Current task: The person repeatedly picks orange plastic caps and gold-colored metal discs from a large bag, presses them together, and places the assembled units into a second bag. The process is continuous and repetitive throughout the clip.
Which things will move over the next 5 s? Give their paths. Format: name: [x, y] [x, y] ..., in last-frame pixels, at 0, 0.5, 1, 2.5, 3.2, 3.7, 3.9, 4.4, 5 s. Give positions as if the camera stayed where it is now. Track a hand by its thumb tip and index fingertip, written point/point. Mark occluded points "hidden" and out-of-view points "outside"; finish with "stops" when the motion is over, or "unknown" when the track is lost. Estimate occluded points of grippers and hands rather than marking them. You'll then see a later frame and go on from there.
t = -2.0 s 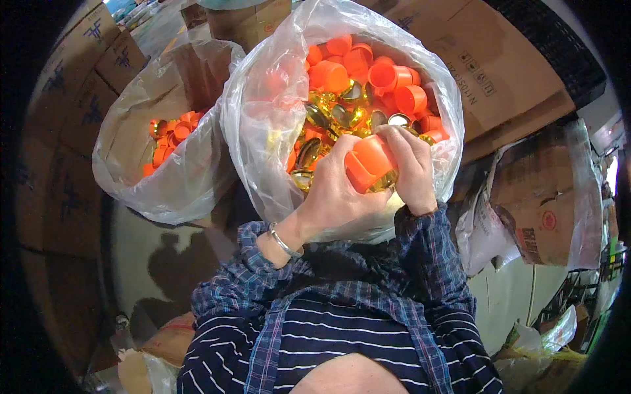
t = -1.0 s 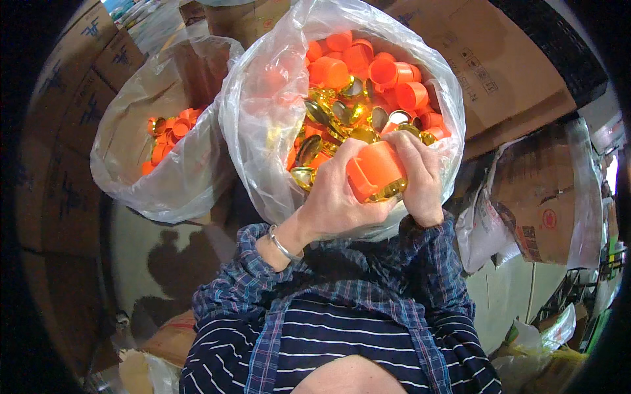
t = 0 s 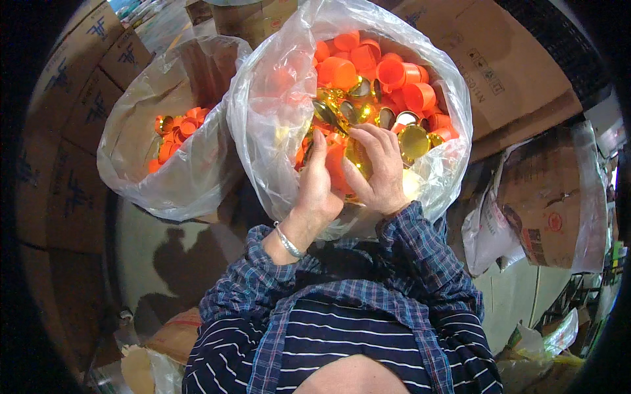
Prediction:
orange plastic cap: [337, 167] [343, 159] [350, 144] [323, 145] hidden hidden hidden hidden hidden
gold metal disc: [356, 163] [362, 158] hidden [349, 142] hidden hidden hidden hidden hidden
orange plastic cap: [337, 74] [337, 74] [337, 74] [337, 74] [337, 74] [334, 63] [348, 86] [339, 133] [367, 140]
gold metal disc: hidden hidden hidden hidden hidden [372, 92] [380, 83] [362, 131] [386, 156]
left hand: [314, 133]/[340, 131] [324, 130]/[342, 127] [356, 157]/[356, 144] [298, 130]/[326, 123] [313, 84]/[304, 67] [349, 70]/[323, 56] [355, 72]/[344, 65] [321, 113]/[339, 109] [385, 173]/[361, 119]
right hand: [346, 161]/[357, 128] [355, 144]/[362, 121] [373, 137]/[366, 120] [333, 140]/[352, 111] [332, 123]/[343, 113] [378, 87]/[383, 88] [369, 88]/[380, 75] [352, 139]/[365, 103] [390, 122]/[383, 109]

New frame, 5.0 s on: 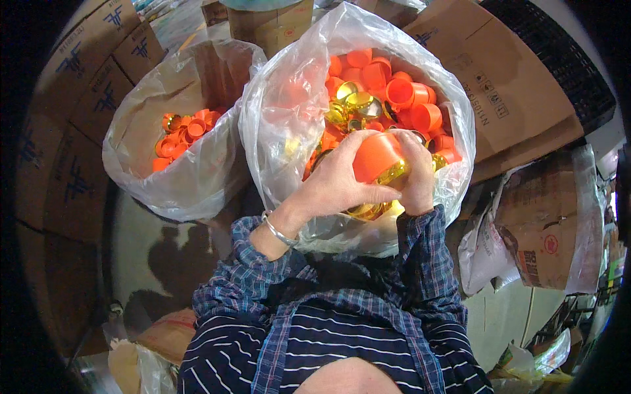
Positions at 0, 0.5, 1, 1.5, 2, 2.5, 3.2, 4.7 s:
orange plastic cap: [376, 158] [386, 168] [383, 164] [374, 157] [373, 164] [390, 179] [368, 177] hidden
gold metal disc: [392, 174] [401, 186] [398, 171] [395, 158] [386, 182] [404, 201] [390, 181] hidden
left hand: [391, 191]/[371, 137] [399, 206]/[386, 149] [392, 173]/[384, 165] [368, 139]/[376, 138] [391, 199]/[365, 149] [407, 209]/[390, 160] [355, 164]/[368, 160] [401, 115]/[394, 112]
right hand: [399, 142]/[393, 129] [417, 145]/[399, 141] [418, 156]/[401, 144] [390, 151]/[394, 132] [412, 142]/[389, 137] [421, 148]/[398, 148] [368, 178]/[397, 153] [373, 171]/[380, 152]

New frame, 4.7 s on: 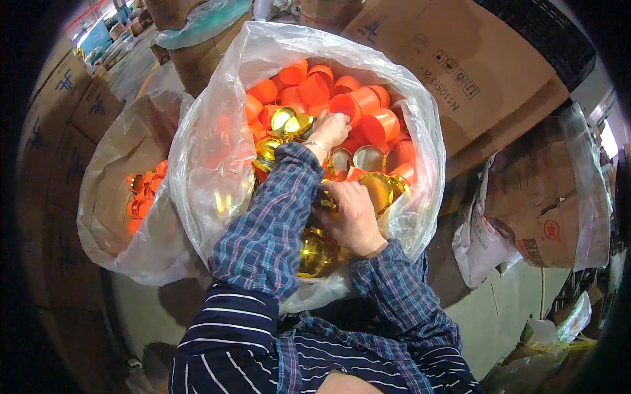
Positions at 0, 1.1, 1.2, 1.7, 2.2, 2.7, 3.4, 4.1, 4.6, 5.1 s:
orange plastic cap: hidden [308, 247] [310, 250] [304, 232] [305, 240] [296, 236] [103, 205] hidden hidden hidden
gold metal disc: hidden [341, 243] [342, 245] [325, 230] [331, 234] [321, 229] [120, 204] hidden hidden hidden
orange plastic cap: [380, 127] [380, 127] [380, 127] [380, 127] [380, 127] [380, 127] [380, 127] [367, 118] [326, 202] [311, 245]
gold metal disc: hidden hidden hidden hidden hidden hidden hidden [368, 190] [358, 205] [342, 246]
left hand: [352, 126]/[345, 125] [293, 240]/[310, 227] [293, 241]/[310, 228] [280, 200]/[310, 194] [273, 220]/[304, 203] [279, 238]/[291, 213] [93, 191]/[86, 191] [358, 132]/[355, 128] [310, 181]/[329, 169] [300, 238]/[312, 215]
right hand: [321, 211]/[322, 190] [324, 251]/[347, 198] [323, 253]/[342, 200] [322, 228]/[325, 198] [325, 225]/[330, 195] [310, 231]/[321, 192] [363, 186]/[375, 160] [355, 212]/[360, 199] [372, 187]/[369, 163] [325, 255]/[347, 203]

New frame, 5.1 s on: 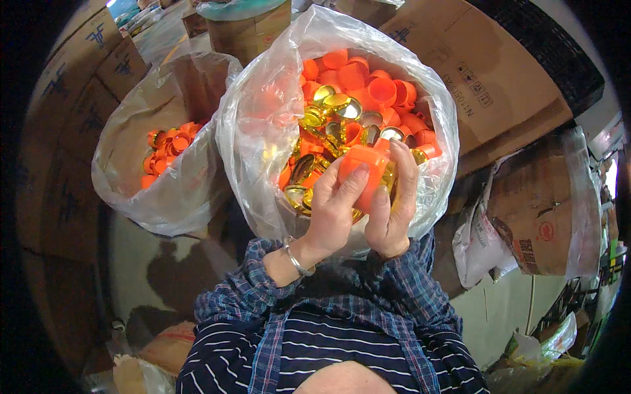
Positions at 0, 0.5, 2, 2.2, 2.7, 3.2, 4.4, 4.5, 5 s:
gold metal disc: [388, 180] [373, 181] hidden hidden hidden hidden hidden hidden hidden
orange plastic cap: hidden hidden hidden hidden [350, 108] [351, 169] [351, 195] [346, 196] [353, 196]
gold metal disc: hidden hidden [389, 167] [391, 167] [384, 163] [377, 163] [370, 191] [366, 193] hidden
left hand: [357, 167]/[364, 155] [341, 159]/[358, 156] [324, 133]/[327, 119] [390, 143]/[391, 138] [340, 86]/[349, 91] [325, 144]/[343, 139] [342, 181]/[353, 176] [336, 176]/[351, 172] [352, 190]/[363, 185]
right hand: [374, 186]/[395, 147] [362, 185]/[383, 148] [394, 168]/[399, 158] [391, 171]/[401, 153] [383, 179]/[387, 174] [385, 152]/[388, 136] [368, 190]/[371, 165] [362, 194]/[368, 167] [371, 192]/[368, 166]

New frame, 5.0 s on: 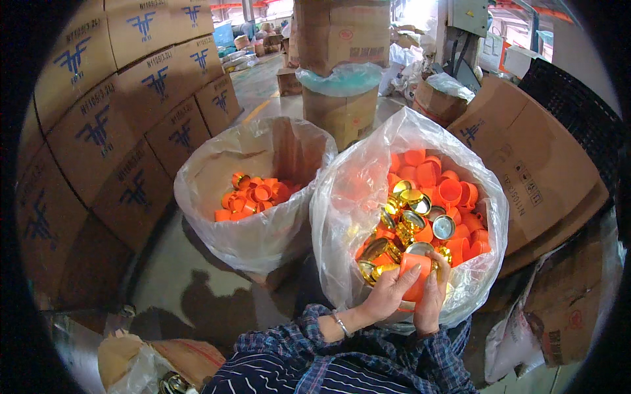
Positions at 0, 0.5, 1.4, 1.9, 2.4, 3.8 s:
orange plastic cap: [414, 276] [417, 273] [425, 284] [410, 269] [394, 270] hidden
gold metal disc: hidden hidden [434, 298] [428, 266] [412, 268] hidden
left hand: [415, 271]/[424, 269] [429, 289]/[428, 279] [433, 314]/[424, 268] [414, 260]/[415, 249] [384, 250]/[402, 250] [453, 210]/[449, 194]
right hand: [429, 274]/[430, 254] [443, 263]/[425, 254] [456, 269]/[439, 264] [422, 262]/[430, 244] [403, 267]/[417, 246] [446, 254]/[460, 240]

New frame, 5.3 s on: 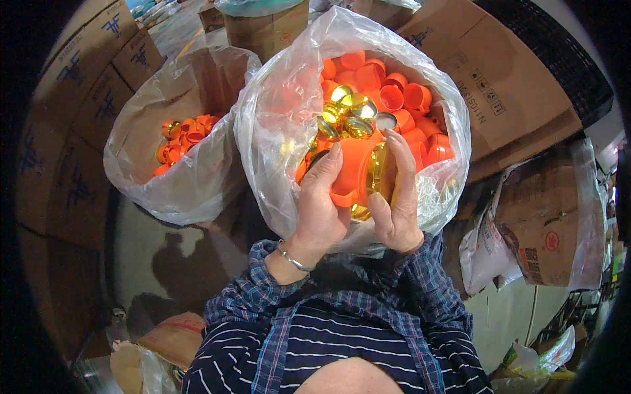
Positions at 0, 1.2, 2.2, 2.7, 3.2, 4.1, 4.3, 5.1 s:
orange plastic cap: [350, 171] [374, 182] [354, 200] [180, 106] hidden hidden hidden hidden
gold metal disc: [378, 171] [386, 207] [371, 204] hidden hidden hidden hidden hidden
orange plastic cap: hidden hidden hidden hidden hidden [382, 150] [376, 162] [374, 184]
gold metal disc: hidden hidden [372, 165] [372, 165] [382, 165] [408, 154] [399, 170] [389, 207]
left hand: [328, 150]/[352, 140] [387, 199]/[375, 167] [341, 174]/[362, 171] [189, 88]/[181, 87] [383, 112]/[380, 110] [372, 130]/[384, 127] [366, 143]/[379, 139] [383, 187]/[378, 166]
right hand: [363, 194]/[391, 138] [396, 164]/[382, 161] [354, 204]/[376, 176] [393, 149]/[404, 145] [393, 159]/[397, 154] [390, 160]/[413, 149] [378, 180]/[401, 145] [400, 161]/[387, 156]

